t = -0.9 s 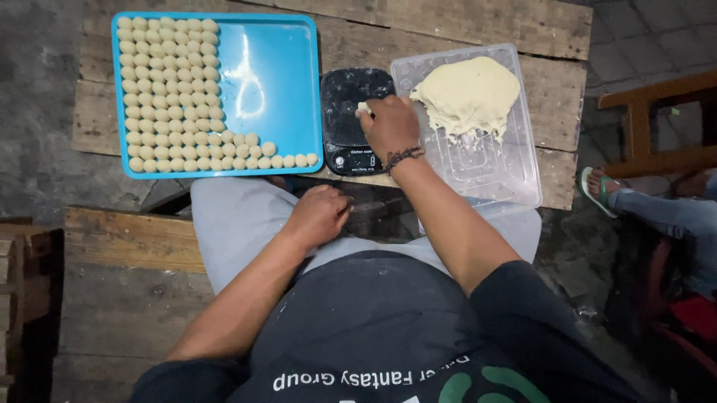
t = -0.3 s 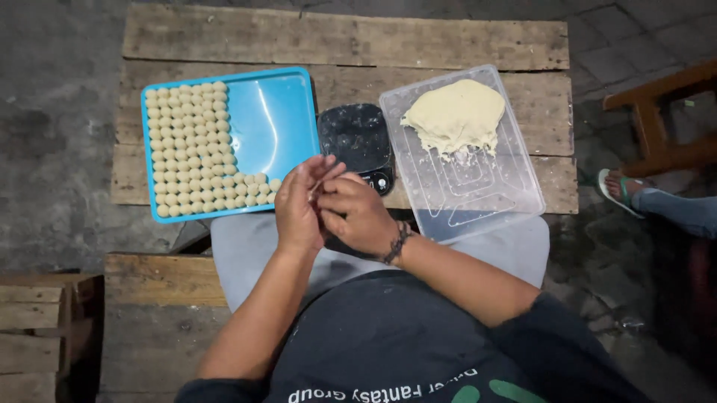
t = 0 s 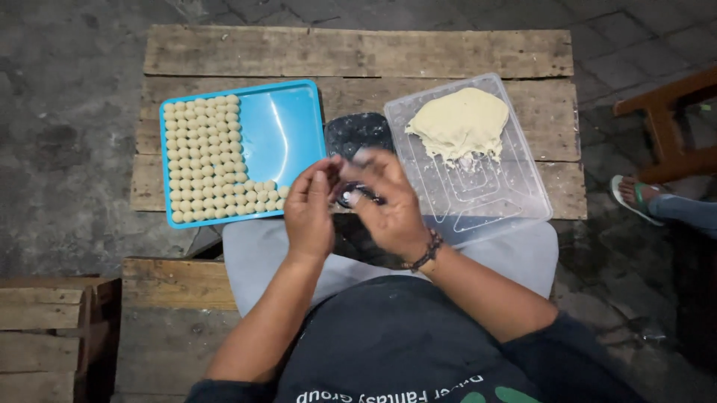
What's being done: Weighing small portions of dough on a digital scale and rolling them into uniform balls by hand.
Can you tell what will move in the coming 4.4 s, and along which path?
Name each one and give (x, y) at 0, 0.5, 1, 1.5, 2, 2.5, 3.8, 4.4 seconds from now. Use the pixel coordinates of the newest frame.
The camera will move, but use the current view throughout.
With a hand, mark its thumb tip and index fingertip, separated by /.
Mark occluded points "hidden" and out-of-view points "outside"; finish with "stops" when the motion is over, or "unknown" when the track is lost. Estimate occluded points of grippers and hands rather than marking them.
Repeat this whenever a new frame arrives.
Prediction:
left hand: (318, 174)/(326, 161) (419, 278)/(420, 200) (385, 238)/(365, 153) (424, 277)/(418, 197) (399, 239)/(373, 156) (410, 241)/(388, 162) (406, 228)/(389, 155) (418, 245)/(404, 168)
right hand: (352, 196)/(343, 169) (419, 174)/(370, 145) (385, 200)/(346, 179) (430, 165)/(364, 137) (403, 177)/(348, 163) (423, 246)/(401, 164) (383, 174)/(332, 176) (379, 171)/(330, 188)

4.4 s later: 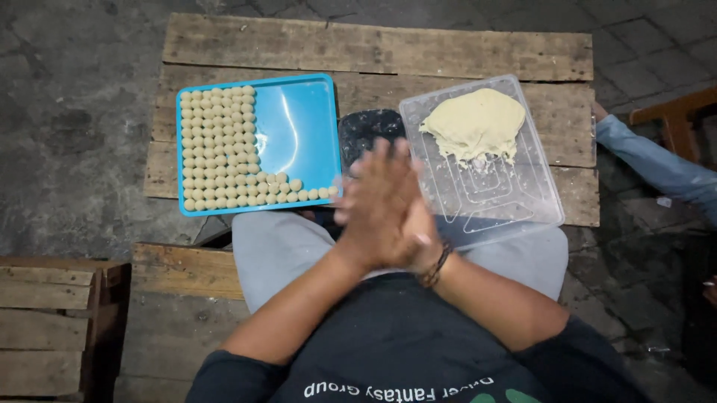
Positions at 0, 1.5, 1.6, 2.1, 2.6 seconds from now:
left hand: (432, 245)/(421, 166) (448, 261)/(438, 176) (415, 223)/(392, 145) (449, 262)/(435, 177) (408, 210)/(378, 136)
right hand: (396, 169)/(346, 183) (411, 164)/(359, 156) (404, 186)/(352, 176) (443, 158)/(378, 138) (407, 176)/(346, 172)

